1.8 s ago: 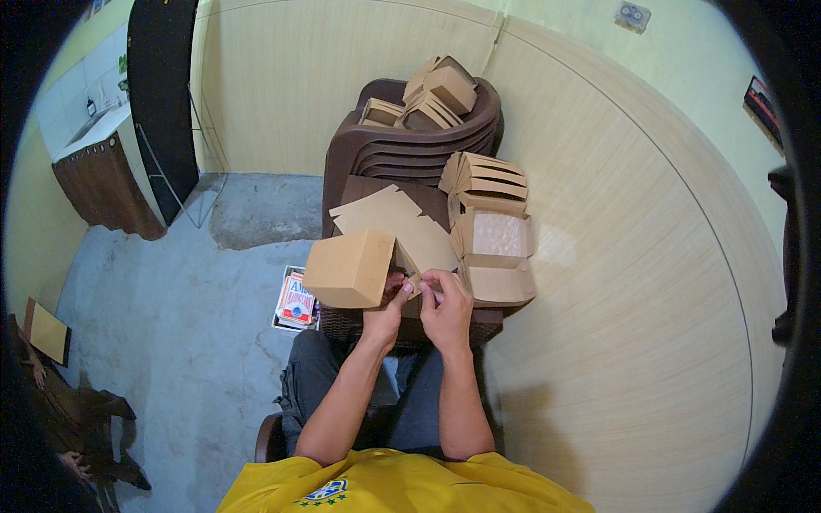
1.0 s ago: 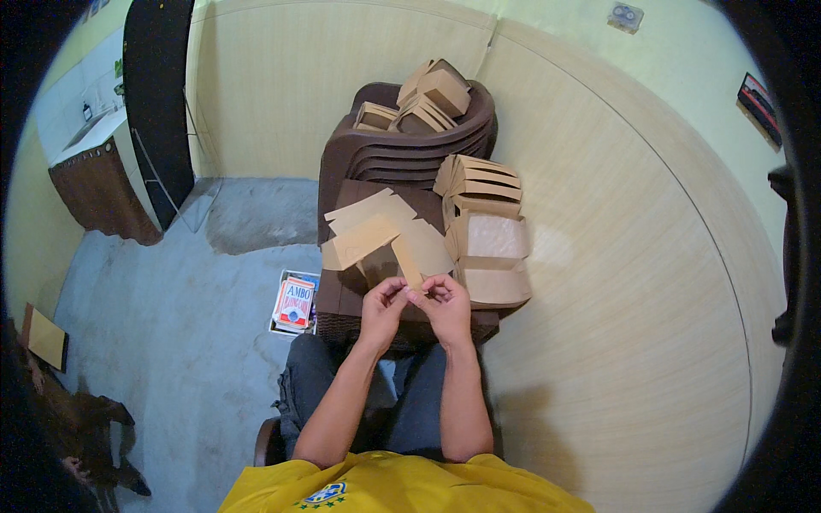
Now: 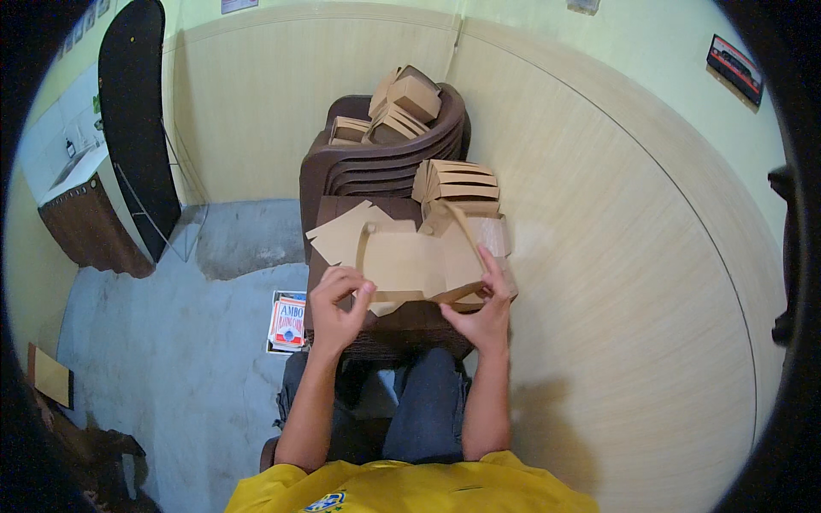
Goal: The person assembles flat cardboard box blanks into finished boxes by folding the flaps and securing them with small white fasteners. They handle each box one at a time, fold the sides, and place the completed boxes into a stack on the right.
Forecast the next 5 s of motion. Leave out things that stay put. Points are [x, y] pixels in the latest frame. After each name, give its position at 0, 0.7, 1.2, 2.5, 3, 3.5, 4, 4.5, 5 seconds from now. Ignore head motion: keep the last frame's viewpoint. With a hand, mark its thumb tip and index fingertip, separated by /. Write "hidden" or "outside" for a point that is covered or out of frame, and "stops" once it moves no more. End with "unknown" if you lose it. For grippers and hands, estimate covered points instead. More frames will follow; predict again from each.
folded cardboard box: [421, 260] [380, 274] [391, 303] [458, 283] [491, 242] [475, 263] stops
flat cardboard box blank: [344, 235] [344, 235] [344, 235] [344, 235] [344, 235] [374, 247] [355, 263] [346, 263] [347, 259]
left hand: [369, 288]/[361, 280] [365, 276]/[365, 262] [377, 312]/[375, 269] [390, 343]/[400, 287] [456, 250]/[448, 232] [411, 297]/[403, 277] [357, 322]/[360, 309] [359, 314]/[358, 310] [354, 294]/[352, 284]
right hand: [440, 307]/[473, 277] [438, 304]/[432, 297] [403, 313]/[404, 296] [503, 279]/[483, 281] [459, 300]/[473, 277] [452, 314]/[471, 302] [410, 329]/[415, 302] [398, 305]/[401, 300] [391, 287]/[403, 277]

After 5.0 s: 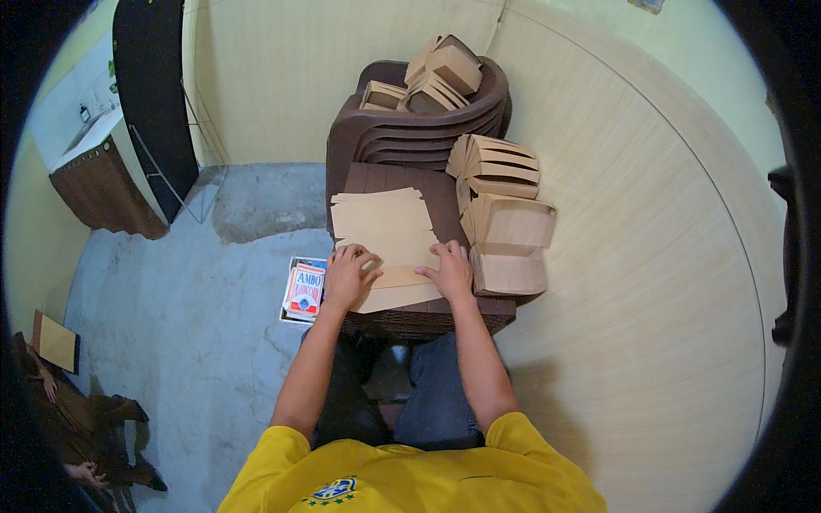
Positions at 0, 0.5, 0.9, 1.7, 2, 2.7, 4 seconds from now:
flat cardboard box blank: [385, 239] [389, 240] [387, 245] [396, 257] [393, 255] [384, 267] [374, 250]
left hand: [379, 270]/[378, 258] [377, 272]/[376, 265] [366, 286]/[361, 265] [365, 318]/[378, 313] [372, 310]/[375, 293] [379, 271]/[371, 251] [379, 264]/[381, 250]
right hand: [419, 265]/[432, 256] [415, 286]/[418, 280] [429, 285]/[432, 275] [436, 284]/[450, 265] [436, 286]/[452, 265] [448, 253]/[451, 245] [385, 288]/[382, 260]

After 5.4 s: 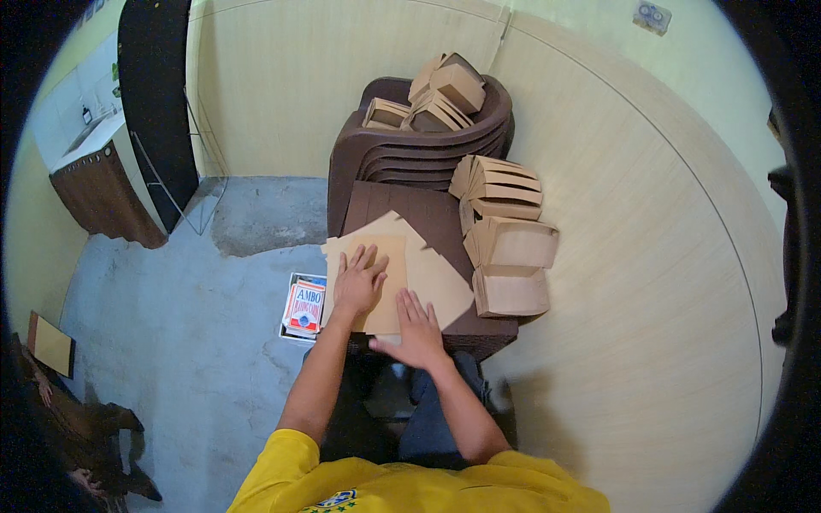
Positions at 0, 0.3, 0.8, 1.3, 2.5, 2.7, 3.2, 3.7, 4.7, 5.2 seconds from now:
flat cardboard box blank: [377, 282] [383, 282] [405, 266] [408, 266] [365, 282] [363, 282] [364, 282] [374, 271] [401, 270] [396, 268]
left hand: [380, 271]/[383, 254] [353, 257]/[350, 244] [385, 289]/[394, 272] [389, 290]/[396, 271] [385, 268]/[389, 255] [385, 271]/[390, 256] [380, 267]/[384, 250] [330, 253]/[329, 240] [389, 331]/[388, 309] [366, 327]/[374, 314]
right hand: [373, 337]/[404, 289] [388, 340]/[411, 288] [443, 284]/[446, 273] [436, 288]/[425, 277] [366, 362]/[402, 311] [365, 321]/[400, 283] [369, 314]/[398, 276] [394, 317]/[406, 289] [416, 311]/[424, 284] [421, 329]/[418, 320]

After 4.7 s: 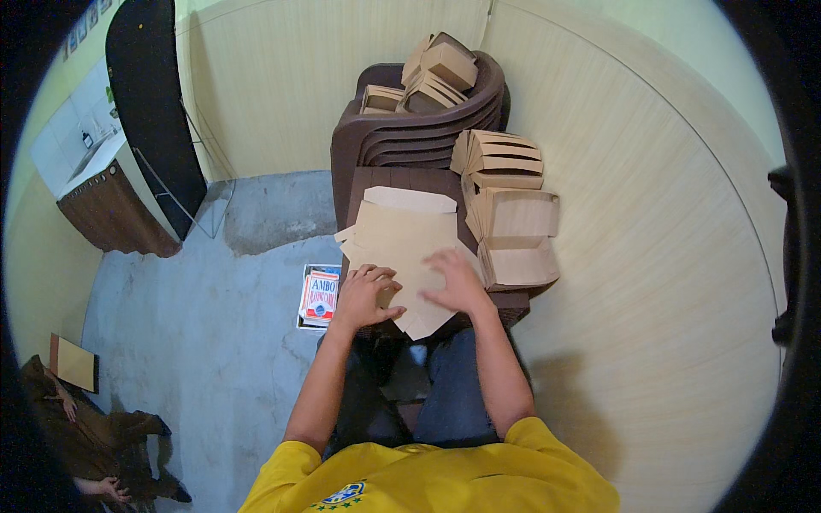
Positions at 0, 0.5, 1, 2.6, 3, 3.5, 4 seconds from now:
flat cardboard box blank: [407, 249] [402, 247] [393, 239] stops
left hand: [399, 310]/[397, 288] [376, 308]/[384, 294] [381, 283]/[381, 275] [431, 296]/[429, 289] [430, 294]/[433, 281] [436, 286]/[427, 273] [431, 288]/[432, 242]
right hand: [425, 288]/[431, 261] [431, 306]/[427, 297] [422, 270]/[429, 260] [446, 291]/[461, 270] [442, 298]/[457, 271] [444, 271]/[456, 256] [437, 279]/[440, 261]

